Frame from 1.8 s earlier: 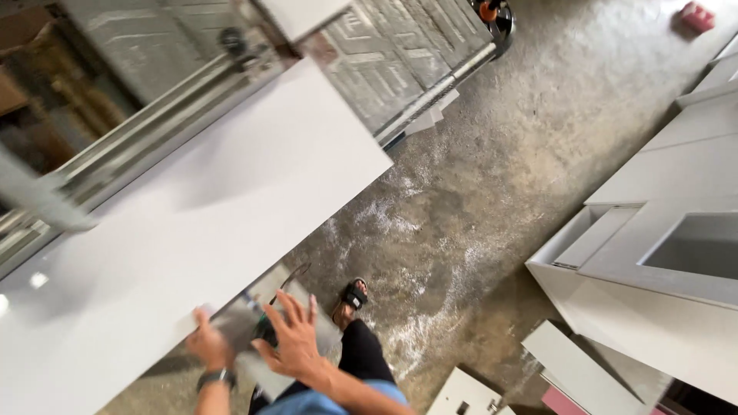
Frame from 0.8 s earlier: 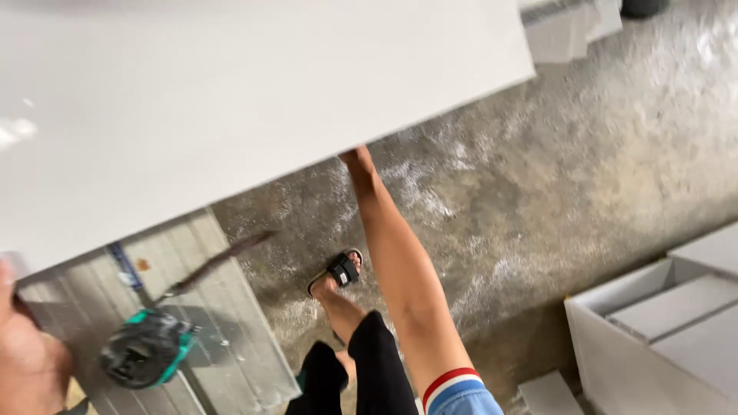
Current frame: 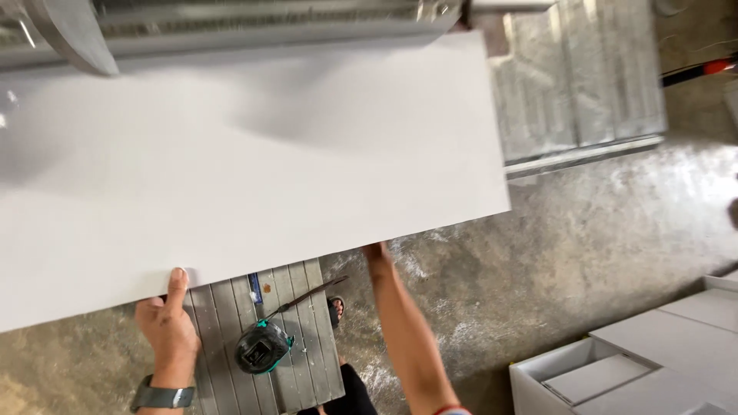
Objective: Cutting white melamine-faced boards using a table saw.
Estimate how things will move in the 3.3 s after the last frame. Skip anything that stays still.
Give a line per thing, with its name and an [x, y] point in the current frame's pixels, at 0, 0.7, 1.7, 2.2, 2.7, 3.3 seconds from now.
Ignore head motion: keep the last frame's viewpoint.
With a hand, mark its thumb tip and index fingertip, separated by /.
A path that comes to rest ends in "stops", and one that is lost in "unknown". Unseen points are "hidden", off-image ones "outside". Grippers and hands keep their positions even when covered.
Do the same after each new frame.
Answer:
long white melamine board: [196, 179] [138, 179] [109, 163] [85, 169] [119, 152] [120, 144]
sliding saw carriage with aluminium fence: [127, 29] [127, 29] [127, 29] [127, 29] [166, 70] [153, 56]
left hand: [179, 270]/[176, 270] [173, 257]/[179, 257] [167, 245]/[194, 259] [66, 116]/outside [92, 70]/outside [84, 65]/outside
right hand: [358, 211]/[350, 213] [294, 239]/[357, 239] [225, 228]/[300, 202] [247, 198]/[299, 188] [249, 188]/[299, 180] [246, 180]/[298, 171]

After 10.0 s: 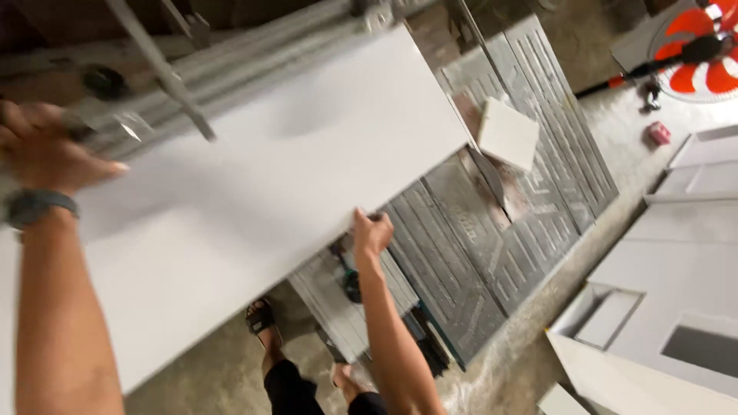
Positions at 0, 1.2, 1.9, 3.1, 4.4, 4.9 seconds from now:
long white melamine board: [213, 219] [160, 216] [271, 309] [334, 362] [349, 371] outside
sliding saw carriage with aluminium fence: [133, 127] [117, 96] [178, 146] [196, 203] [218, 264] [218, 264]
left hand: [111, 176]/[41, 125] [117, 145]/[44, 89] [157, 184]/[95, 141] [184, 228]/[136, 193] [242, 411]/[231, 412] unknown
right hand: [359, 208]/[368, 215] [232, 267]/[229, 274] [317, 377]/[316, 384] outside outside outside

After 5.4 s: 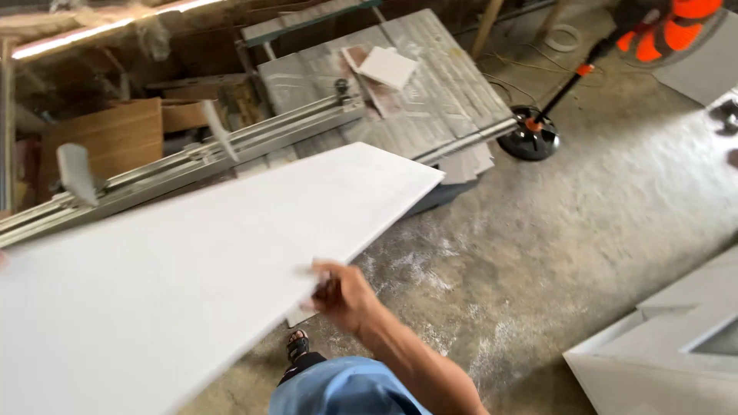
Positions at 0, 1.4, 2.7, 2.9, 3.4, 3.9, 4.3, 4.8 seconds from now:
long white melamine board: [184, 271] [530, 50] [433, 177] [429, 178] [425, 174] [413, 192] [410, 185] [406, 179]
sliding saw carriage with aluminium fence: [190, 164] [190, 164] [190, 164] [190, 164] [190, 164] [179, 156] [178, 156] [173, 148]
right hand: [321, 263]/[317, 271] outside [495, 180]/[490, 183] [489, 181]/[485, 185] [483, 177]/[480, 185] [470, 190]/[471, 194] [466, 179]/[467, 180] [461, 173]/[461, 175]

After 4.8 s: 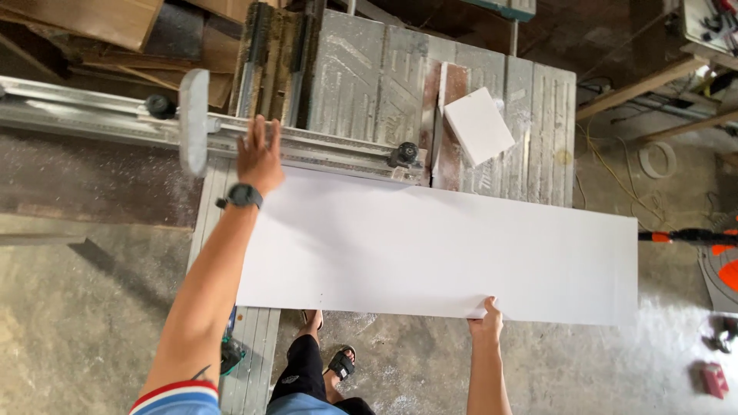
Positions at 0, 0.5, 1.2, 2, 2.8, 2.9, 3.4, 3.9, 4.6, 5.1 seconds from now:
long white melamine board: [432, 250] [459, 258] [458, 249] [454, 255] [439, 246] [439, 247] [424, 253] [424, 253] [424, 247] [428, 247]
sliding saw carriage with aluminium fence: [161, 124] [184, 118] [184, 118] [184, 118] [184, 118] [184, 118] [186, 128] [179, 126] [181, 125] [186, 121]
grey metal flip stop: [194, 121] [194, 121] [194, 121] [223, 150] stops
left hand: [278, 163]/[277, 125] [287, 303]/[285, 248] [277, 283]/[265, 234] [237, 175]/[228, 167] [255, 223]/[233, 199] [256, 223]/[233, 199] [325, 191]/[321, 123] [328, 185]/[326, 132] [321, 179]/[317, 125] [318, 177]/[311, 124]
right hand: [490, 296]/[490, 291] [494, 300]/[494, 293] [489, 292]/[487, 285] [490, 298]/[490, 293] [480, 295]/[481, 291] [480, 294]/[479, 291] [478, 295]/[476, 297] [474, 298]/[478, 307] [372, 271]/[401, 271] [377, 267]/[399, 267]

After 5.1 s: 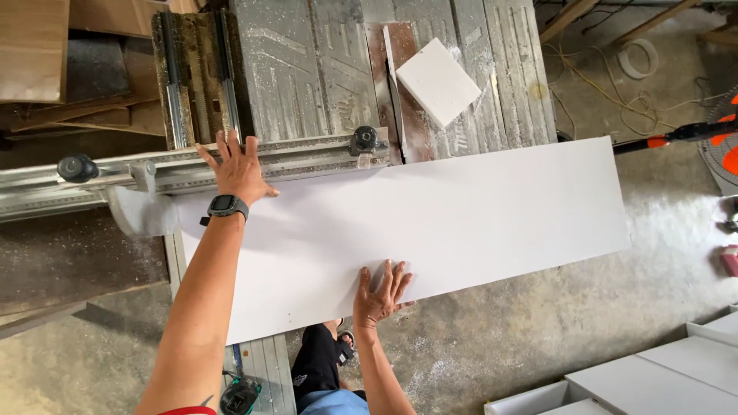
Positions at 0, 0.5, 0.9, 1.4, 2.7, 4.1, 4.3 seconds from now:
long white melamine board: [409, 233] [408, 230] [410, 231] [407, 230] [403, 226] [390, 209] [391, 209]
sliding saw carriage with aluminium fence: [110, 182] [103, 181] [108, 183] [114, 177] [116, 166] [114, 137] [115, 136]
left hand: [277, 195]/[252, 142] [277, 192]/[250, 141] [276, 187]/[251, 139] [276, 187]/[249, 137] [275, 175]/[249, 124] [274, 156]/[249, 100] [273, 152]/[248, 96]
right hand: [364, 267]/[386, 261] [362, 267]/[383, 260] [349, 274]/[375, 264] [342, 269]/[365, 259] [334, 272]/[337, 253] [333, 253]/[334, 233] [333, 251]/[333, 231]

